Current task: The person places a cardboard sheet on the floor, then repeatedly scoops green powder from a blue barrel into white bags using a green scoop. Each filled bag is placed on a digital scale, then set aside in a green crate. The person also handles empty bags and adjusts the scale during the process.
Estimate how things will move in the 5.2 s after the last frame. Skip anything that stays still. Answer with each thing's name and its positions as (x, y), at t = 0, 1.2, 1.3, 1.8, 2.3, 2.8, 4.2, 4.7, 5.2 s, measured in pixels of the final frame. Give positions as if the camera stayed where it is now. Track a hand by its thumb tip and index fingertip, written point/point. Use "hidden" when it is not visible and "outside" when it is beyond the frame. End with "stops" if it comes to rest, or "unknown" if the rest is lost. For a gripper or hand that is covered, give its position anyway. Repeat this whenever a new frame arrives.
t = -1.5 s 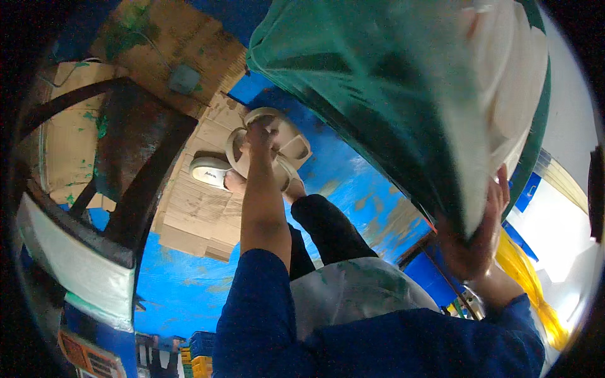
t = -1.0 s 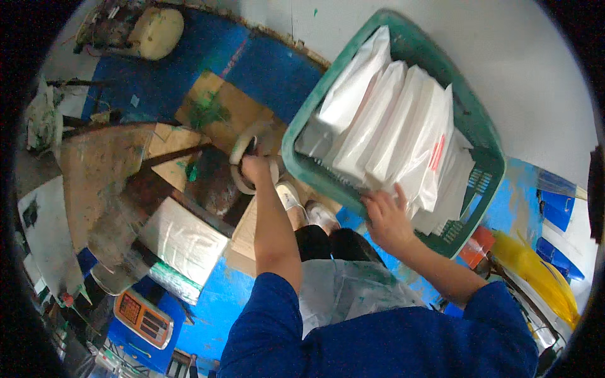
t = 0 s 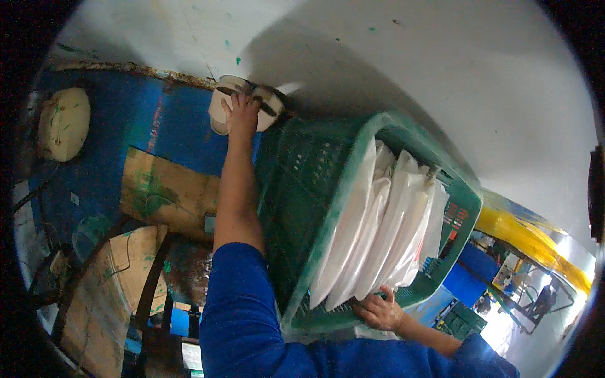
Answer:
pair of beige slippers: (245, 104) (250, 160) stops
left hand: (251, 109)/(254, 102) (314, 328)/(298, 332) (303, 340)/(292, 344) (250, 366)/(241, 371) outside outside (332, 301)/(332, 298) (339, 294)/(336, 292) (292, 282)/(288, 283)
right hand: (365, 315)/(355, 308) (354, 254)/(341, 239) (332, 252)/(319, 239) (167, 353)/(163, 339) (158, 346)/(160, 323) (148, 360)/(153, 337) (323, 283)/(321, 279) (342, 276)/(338, 272) (293, 262)/(284, 255)

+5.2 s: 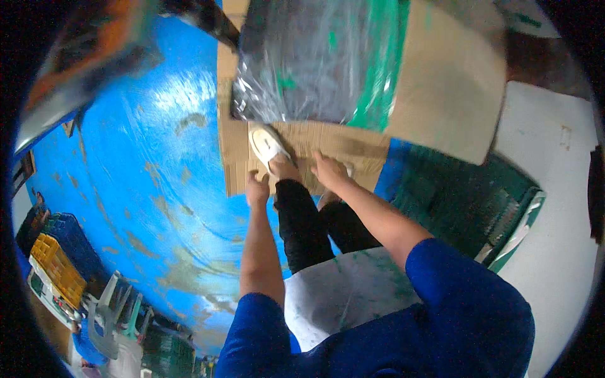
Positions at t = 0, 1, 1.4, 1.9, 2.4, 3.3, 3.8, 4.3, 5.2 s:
green-stained white rag: hidden hidden hidden hidden hidden (387, 47) (365, 69) (348, 77) outside
left hand: (267, 176)/(257, 171) (204, 119)/(205, 118) (176, 182)/(175, 179) (207, 234)/(206, 233) (221, 302)/(219, 301) (197, 285)/(198, 282) (204, 287)/(205, 285) (208, 268)/(208, 266) (217, 267)/(217, 265)
right hand: (314, 168)/(318, 154) (507, 59)/(495, 64) unknown

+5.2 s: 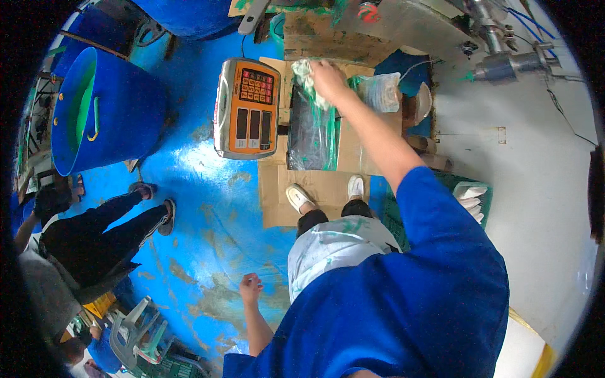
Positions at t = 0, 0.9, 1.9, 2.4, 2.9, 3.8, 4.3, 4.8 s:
green-stained white rag: (309, 81) (309, 132) (336, 96) (340, 103) (301, 149) (454, 88) (412, 21) hidden
left hand: (256, 277)/(255, 277) (244, 275)/(244, 274) (241, 262)/(241, 261) (248, 269)/(248, 269) (241, 277)/(241, 277) (245, 222)/(243, 222) (271, 278)/(270, 279) (289, 281)/(287, 280)
right hand: (312, 80)/(311, 71) (304, 143)/(306, 129) (325, 106)/(326, 102) (333, 106)/(333, 98) (308, 163)/(308, 156) (465, 90)/(466, 94) (428, 14)/(428, 10) (310, 137)/(305, 143)

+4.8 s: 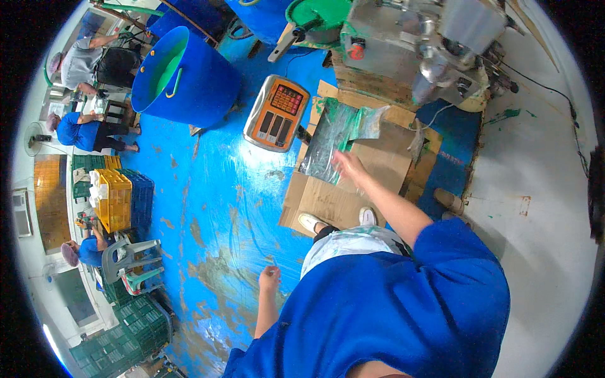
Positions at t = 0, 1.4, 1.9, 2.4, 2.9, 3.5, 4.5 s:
left hand: (279, 270)/(278, 269) (267, 294)/(266, 294) (249, 148)/(246, 145) (247, 142)/(243, 145) (239, 144)/(234, 145) (236, 147)/(230, 147) (312, 291)/(308, 293)
right hand: (339, 152)/(335, 158) (318, 84)/(322, 90) (305, 73)/(306, 88) (303, 73)/(302, 87) (308, 71)/(302, 87) (303, 72)/(301, 87) (281, 187)/(271, 175)

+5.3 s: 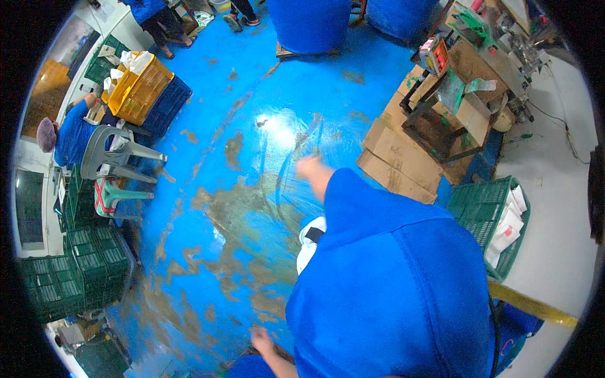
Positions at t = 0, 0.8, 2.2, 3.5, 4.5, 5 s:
green crate with cardboard dividers: hidden hidden (65, 301) (73, 258) (111, 309) (117, 329)
left hand: (260, 324)/(259, 324) (215, 355)/(216, 354) (199, 371)/(203, 372) (144, 369)/(147, 371) (104, 297)/(101, 290) (118, 309)/(120, 310)
right hand: (300, 174)/(300, 167) (299, 213)/(296, 211) (132, 354)/(131, 356) (84, 261)/(89, 256) (141, 331)/(142, 329) (144, 335)/(152, 338)

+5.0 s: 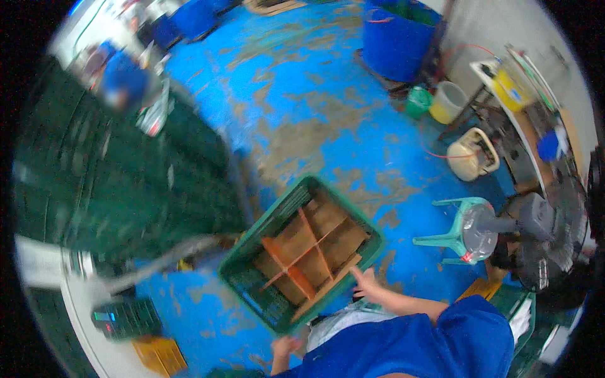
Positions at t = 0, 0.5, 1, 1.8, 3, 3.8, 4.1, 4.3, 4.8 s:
green crate with cardboard dividers: (301, 255) (282, 182) (287, 91) (276, 30) (249, 7) outside outside (257, 3) outside
left hand: (288, 335)/(293, 332) (258, 245)/(261, 258) (238, 132)/(224, 141) (251, 75)/(246, 83) (251, 47)/(250, 53) (267, 46)/(270, 50) (288, 38)/(293, 42) (286, 33)/(289, 34) (261, 5)/(255, 9)
right hand: (352, 272)/(365, 269) (328, 189)/(347, 184) (317, 134)/(326, 127) (316, 58)/(323, 54) (270, 22)/(270, 21) (275, 20)/(273, 21) (286, 21)/(282, 22) (286, 17)/(279, 17) (267, 10)/(267, 15)

